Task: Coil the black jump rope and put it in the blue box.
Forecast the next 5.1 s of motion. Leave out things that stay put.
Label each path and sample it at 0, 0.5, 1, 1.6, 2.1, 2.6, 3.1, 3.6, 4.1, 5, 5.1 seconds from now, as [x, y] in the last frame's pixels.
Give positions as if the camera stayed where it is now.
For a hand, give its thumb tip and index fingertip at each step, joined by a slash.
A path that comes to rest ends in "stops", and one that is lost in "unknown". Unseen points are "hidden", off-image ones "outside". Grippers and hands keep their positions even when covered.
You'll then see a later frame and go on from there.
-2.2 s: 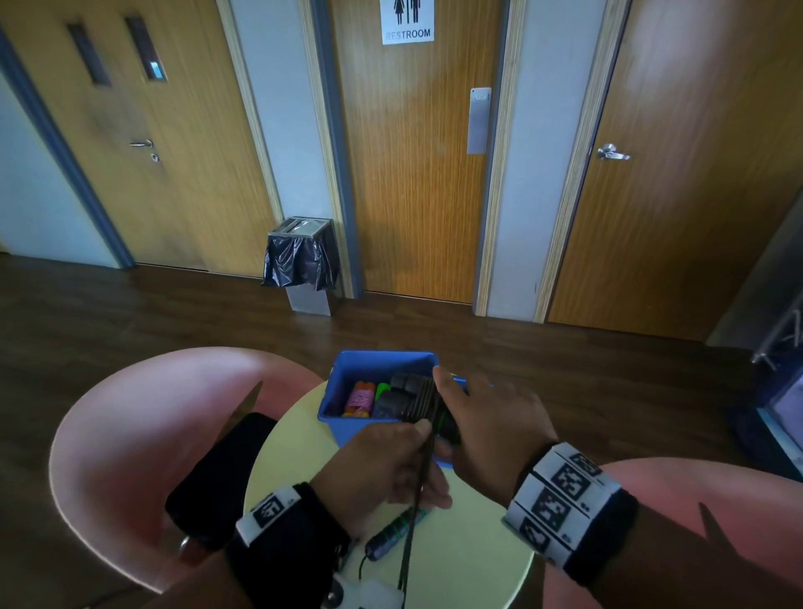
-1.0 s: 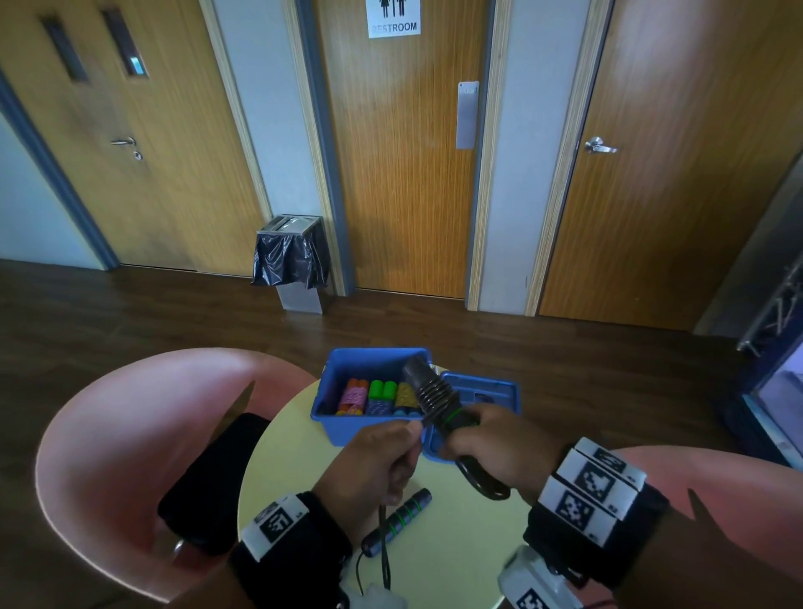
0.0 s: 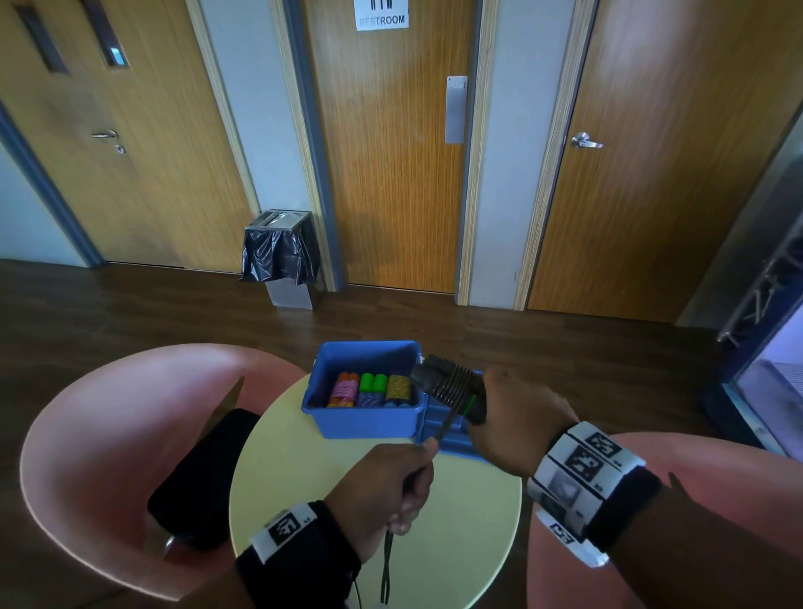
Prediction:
black jump rope with green-ringed handles: [464, 392] [447, 431] [463, 409] [451, 444] [443, 452] [433, 389] [442, 385] [431, 379] [385, 389] [236, 363] [233, 362]
left hand: [436, 443]/[415, 492] [420, 444]/[410, 472] [399, 393]/[368, 429] [426, 440]/[410, 458] [439, 413]/[433, 435] [432, 415]/[429, 408] [434, 400]/[459, 434] [432, 403]/[444, 444] [395, 412]/[395, 463] [197, 376]/[185, 397] [189, 375]/[204, 386]
right hand: [471, 416]/[483, 397] [452, 489]/[434, 476] [461, 457]/[431, 433] [452, 506]/[424, 475] [465, 466]/[451, 441] [448, 418]/[438, 355] [452, 412]/[449, 342] [427, 403]/[448, 373] [395, 416]/[413, 387] [267, 378]/[279, 354] [255, 381]/[269, 364]

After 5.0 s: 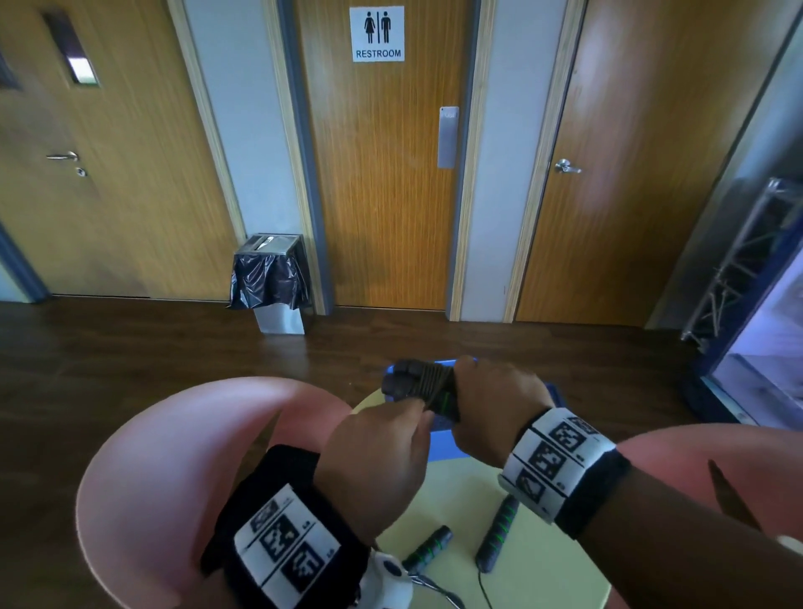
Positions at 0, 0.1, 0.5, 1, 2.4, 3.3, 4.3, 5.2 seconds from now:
black jump rope with green-ringed handles: [440, 390] [433, 390] [426, 395] [458, 398] [704, 404] [621, 411] [643, 378] [640, 384]
left hand: [429, 406]/[417, 428] [421, 406]/[420, 416] [405, 418]/[419, 442] [446, 420]/[446, 441] [647, 406]/[625, 431] [620, 433]/[621, 435] [637, 468]/[641, 468] [640, 395]/[674, 427]
right hand: [457, 403]/[461, 378] [444, 408]/[453, 389] [422, 418]/[440, 406] [457, 418]/[469, 408] [779, 450]/[712, 458] [635, 427]/[610, 380] [652, 398]/[643, 349] [638, 409]/[649, 377]

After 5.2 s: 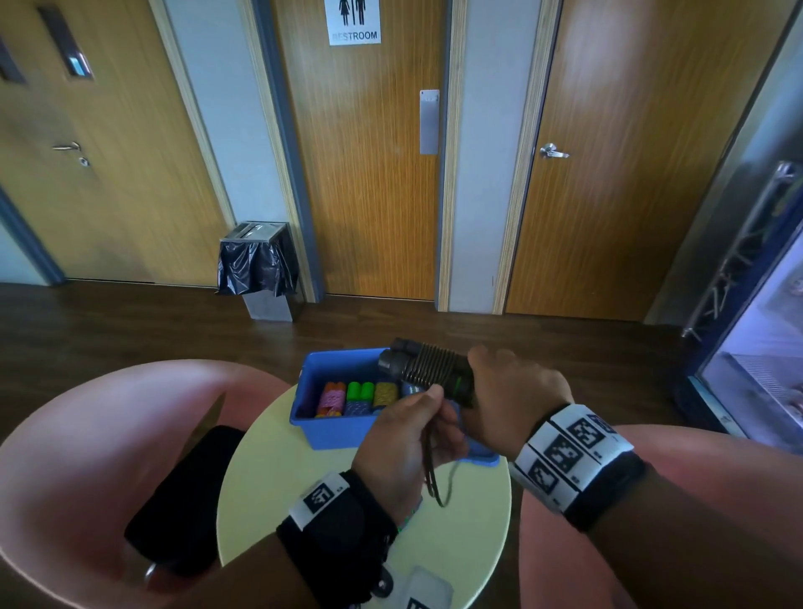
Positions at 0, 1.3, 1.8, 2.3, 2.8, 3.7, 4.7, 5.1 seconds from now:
black jump rope with green-ringed handles: [450, 375] [452, 393] [462, 380] [403, 376] [319, 445] [370, 356] [286, 364] [274, 363]
left hand: [440, 387]/[455, 421] [439, 403]/[423, 447] [417, 391]/[404, 422] [375, 393]/[361, 424] [324, 408]/[307, 411] [255, 407]/[255, 411] [273, 377]/[272, 399] [258, 377]/[241, 401]
right hand: [455, 402]/[476, 369] [447, 440]/[458, 431] [470, 429]/[442, 430] [390, 429]/[384, 427] [343, 461]/[341, 436] [379, 380]/[379, 344] [306, 385]/[326, 366] [277, 382]/[304, 392]

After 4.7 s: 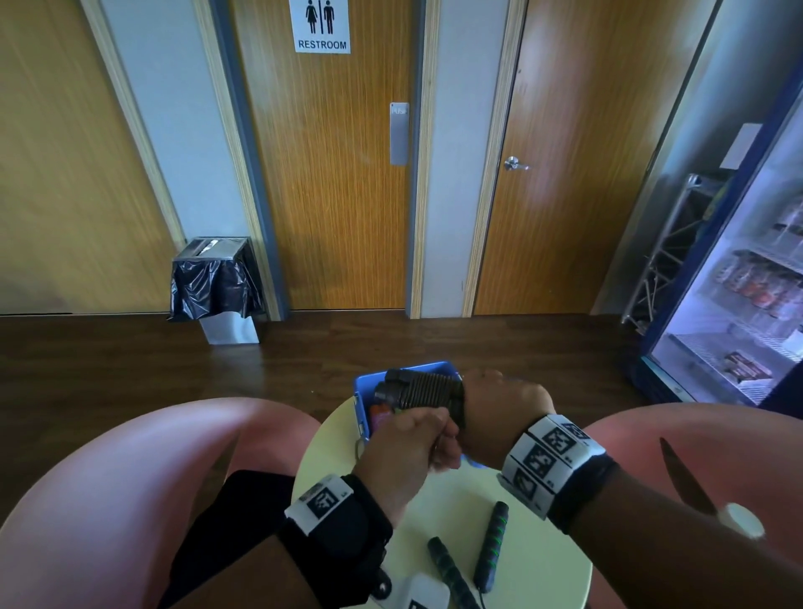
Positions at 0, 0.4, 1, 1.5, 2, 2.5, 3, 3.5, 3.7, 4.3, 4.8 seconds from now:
black jump rope with green-ringed handles: [442, 396] [430, 396] [408, 418] [425, 398] [456, 385] [427, 490] [439, 429] [447, 438] [436, 463] [428, 425] [409, 423]
left hand: [440, 411]/[455, 434] [421, 413]/[426, 442] [405, 411]/[401, 441] [411, 397]/[416, 402] [413, 407]/[417, 430] [404, 397]/[402, 418] [423, 424]/[438, 415] [429, 439]/[429, 431] [435, 438]/[433, 407] [432, 409]/[425, 417] [413, 400]/[408, 414]
right hand: [463, 415]/[474, 391] [434, 416]/[455, 421] [408, 467]/[422, 467] [443, 422]/[417, 452] [501, 428]/[448, 457] [461, 536]/[473, 502] [442, 453]/[444, 414] [447, 452]/[426, 391] [450, 491]/[417, 424] [457, 448]/[450, 387] [459, 431]/[462, 442]

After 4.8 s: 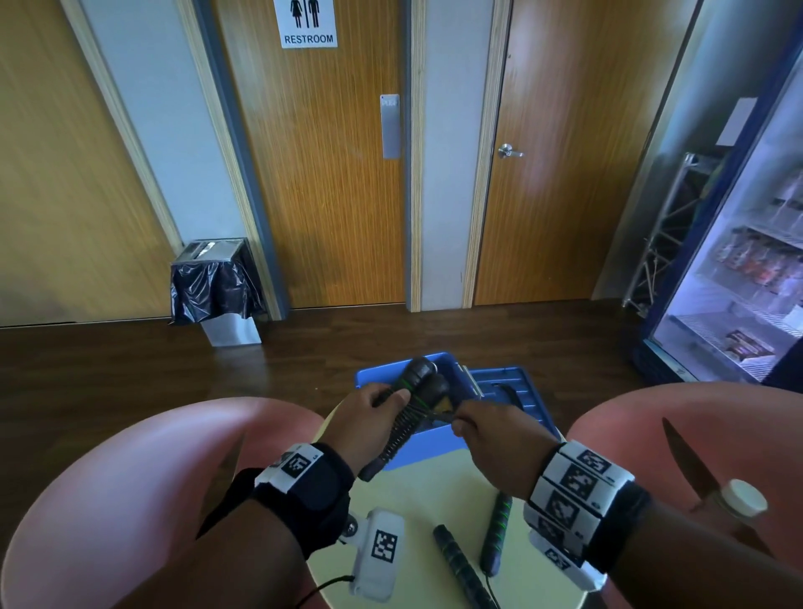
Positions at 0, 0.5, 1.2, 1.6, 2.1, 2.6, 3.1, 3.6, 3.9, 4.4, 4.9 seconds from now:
black jump rope with green-ringed handles: [406, 413] [432, 447] [448, 448] [484, 396] [561, 372] [607, 361] [634, 356] [605, 363] [594, 360] [565, 364] [539, 388]
left hand: [410, 390]/[406, 404] [437, 416]/[439, 425] [447, 407]/[459, 426] [470, 358]/[500, 380] [533, 343]/[569, 357] [575, 333]/[606, 345] [603, 323]/[640, 328] [574, 334]/[599, 339] [566, 320]/[580, 334] [558, 334]/[558, 342] [535, 364]/[525, 369]
right hand: [457, 418]/[460, 429] [493, 384]/[501, 394] [476, 450]/[477, 414] [515, 375]/[486, 411] [585, 451]/[550, 359] [639, 423]/[594, 371] [690, 393]/[629, 386] [670, 394]/[610, 400] [663, 373]/[607, 402] [605, 369]/[625, 404] [577, 400]/[586, 426]

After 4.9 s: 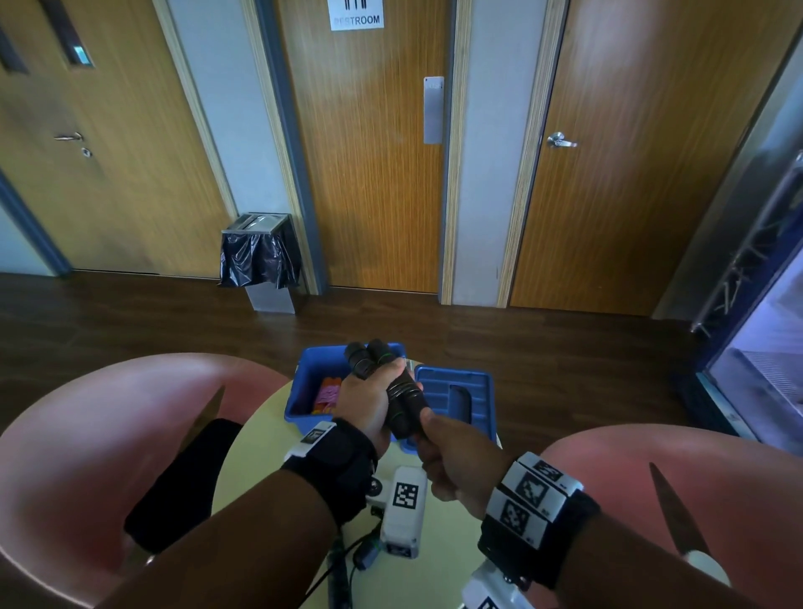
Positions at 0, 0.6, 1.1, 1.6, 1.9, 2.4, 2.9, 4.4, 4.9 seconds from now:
black jump rope with green-ringed handles: [394, 389] [386, 372] [309, 371] [258, 345] [243, 337] [233, 338] [238, 355] [219, 380] [242, 388]
left hand: [402, 364]/[403, 368] [410, 371]/[396, 360] [332, 380]/[313, 358] [284, 367]/[247, 307] [263, 364]/[230, 294] [258, 367]/[204, 296] [253, 375]/[221, 311] [245, 335]/[258, 391] [254, 342]/[279, 387]
right hand: [425, 409]/[418, 437] [419, 389]/[404, 435] [355, 420]/[360, 437] [277, 385]/[275, 402] [264, 372]/[264, 393] [236, 394]/[234, 405] [229, 394]/[254, 409] [218, 383]/[225, 388] [243, 386]/[296, 339]

